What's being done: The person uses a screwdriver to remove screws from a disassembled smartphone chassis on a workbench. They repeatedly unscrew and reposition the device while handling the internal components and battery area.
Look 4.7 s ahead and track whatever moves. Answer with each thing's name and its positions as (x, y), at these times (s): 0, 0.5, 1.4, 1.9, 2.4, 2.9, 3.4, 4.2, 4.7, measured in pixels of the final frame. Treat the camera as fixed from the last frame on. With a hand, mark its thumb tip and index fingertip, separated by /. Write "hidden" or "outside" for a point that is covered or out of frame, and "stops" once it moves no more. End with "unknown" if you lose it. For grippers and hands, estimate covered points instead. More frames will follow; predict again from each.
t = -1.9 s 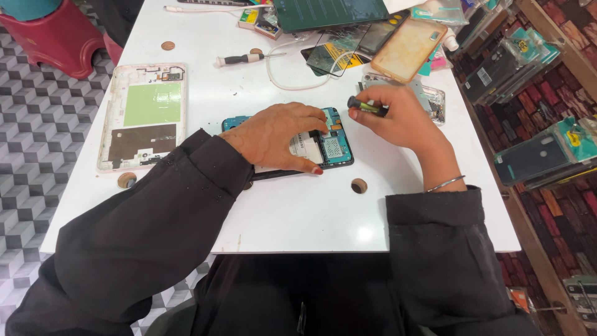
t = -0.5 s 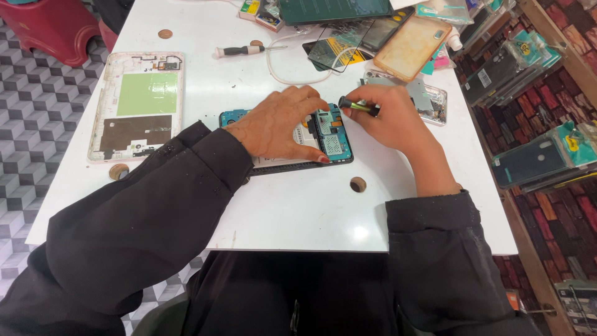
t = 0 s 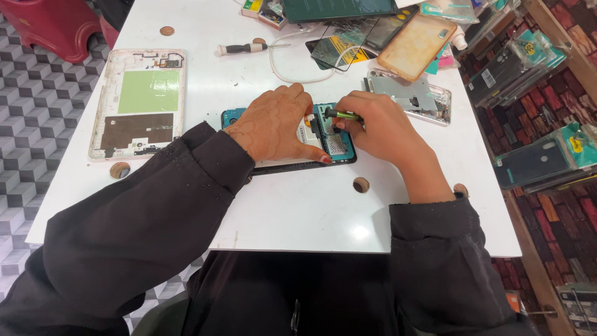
green and black precision screwdriver: (347, 116) (342, 111) (338, 115) (332, 117) (333, 117) (341, 113) stops
left hand: (328, 167)/(304, 118) (328, 164)/(307, 116) (327, 165)/(302, 113) (324, 166)/(310, 116) (325, 164)/(309, 122) (325, 165)/(307, 116) (301, 119)/(303, 114) (234, 143)/(240, 124) (236, 151)/(236, 126)

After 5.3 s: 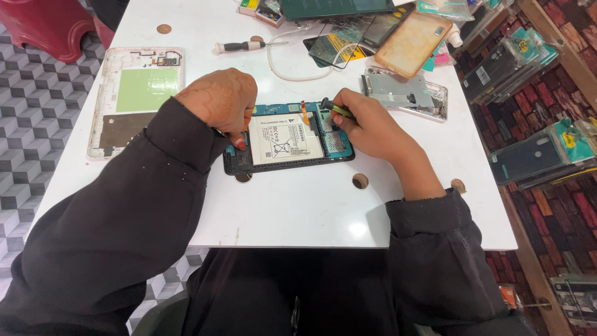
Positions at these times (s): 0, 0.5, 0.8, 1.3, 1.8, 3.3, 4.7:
green and black precision screwdriver: (340, 110) (356, 99) (355, 104) (357, 105) (356, 105) (381, 71) (369, 72)
left hand: (234, 141)/(234, 125) (247, 147)/(266, 132) (306, 135)/(310, 116) (329, 149)/(327, 116) (329, 149)/(328, 116) (336, 147)/(336, 106) (338, 166)/(333, 113)
right hand: (337, 119)/(338, 110) (346, 106)/(345, 98) (347, 110)/(344, 101) (350, 112)/(349, 104) (347, 110)/(346, 101) (377, 79)/(373, 69) (358, 79)/(388, 40)

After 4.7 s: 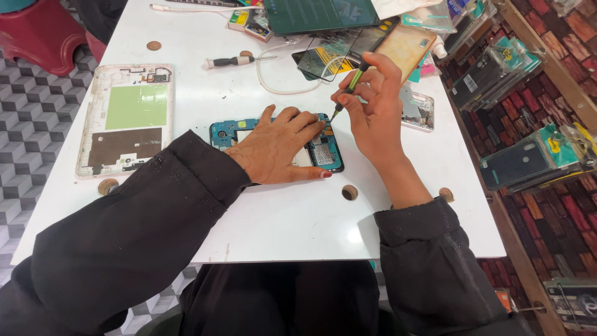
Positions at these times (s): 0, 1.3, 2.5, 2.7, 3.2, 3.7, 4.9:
left hand: (326, 179)/(320, 125) (325, 177)/(319, 125) (326, 178)/(319, 126) (326, 178)/(319, 126) (326, 177)/(319, 126) (306, 189)/(316, 133) (319, 179)/(322, 137)
right hand: (342, 93)/(368, 55) (335, 98)/(373, 67) (334, 98)/(370, 68) (349, 91)/(369, 72) (332, 99)/(366, 65) (338, 99)/(365, 67) (348, 84)/(372, 60)

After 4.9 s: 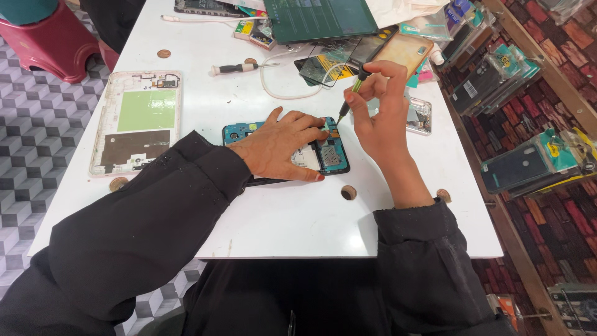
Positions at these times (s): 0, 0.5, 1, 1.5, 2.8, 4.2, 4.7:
green and black precision screwdriver: (354, 91) (354, 88) (350, 92) (354, 94) (352, 90) (333, 110) (333, 119)
left hand: (320, 180)/(323, 139) (322, 178)/(321, 139) (316, 183)/(324, 137) (310, 182)/(324, 142) (219, 105)/(221, 102) (296, 105)/(280, 79) (307, 109)/(290, 90)
right hand: (347, 88)/(370, 65) (350, 95)/(369, 62) (345, 101)/(366, 70) (351, 101)/(370, 71) (342, 97)/(369, 63) (324, 115)/(322, 103) (336, 121)/(317, 105)

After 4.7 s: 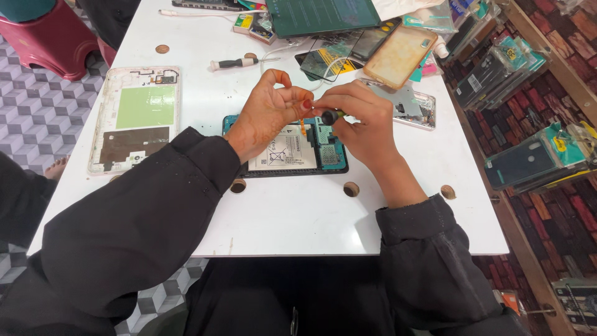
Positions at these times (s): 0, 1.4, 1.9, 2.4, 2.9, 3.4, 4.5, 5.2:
green and black precision screwdriver: (337, 115) (353, 97) (367, 108) (366, 137) (375, 152) (374, 156) (378, 104) (369, 110)
left hand: (309, 105)/(293, 86) (268, 61)/(311, 79) (324, 179)/(327, 144) (321, 184)/(323, 148) (320, 187)/(325, 150) stops
right hand: (339, 116)/(320, 101) (341, 97)/(344, 94) (359, 114)/(361, 112) (355, 143)/(359, 131) (367, 155)/(365, 142) (368, 159)/(363, 146) (359, 126)/(397, 73) (353, 133)/(383, 79)

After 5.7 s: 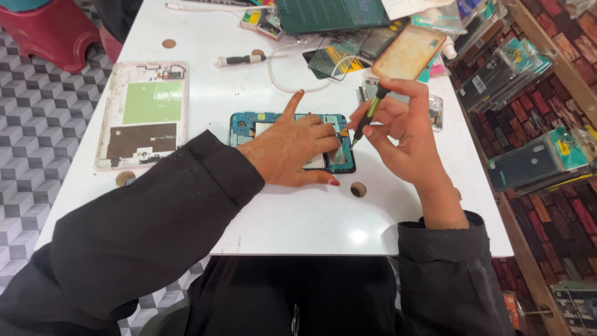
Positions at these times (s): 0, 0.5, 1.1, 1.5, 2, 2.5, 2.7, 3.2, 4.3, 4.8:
green and black precision screwdriver: (371, 111) (371, 120) (361, 122) (367, 121) (371, 123) (373, 116) (368, 118) (361, 124) (359, 129) (360, 130)
left hand: (334, 183)/(332, 151) (344, 161)/(338, 154) (345, 159)/(343, 156) (356, 165)/(344, 154) (355, 161)/(348, 151) (348, 146)/(352, 144) (346, 146)/(351, 146) (336, 147)/(347, 145) (344, 151)/(346, 149) (341, 152)/(348, 149)
right hand: (363, 130)/(384, 89) (365, 128)/(387, 95) (360, 131)/(377, 103) (355, 140)/(390, 103) (365, 130)/(396, 106) (389, 91)/(403, 67) (379, 45)/(382, 31) (285, 33)/(303, 56) (308, 31)/(326, 54) (297, 39)/(316, 62)

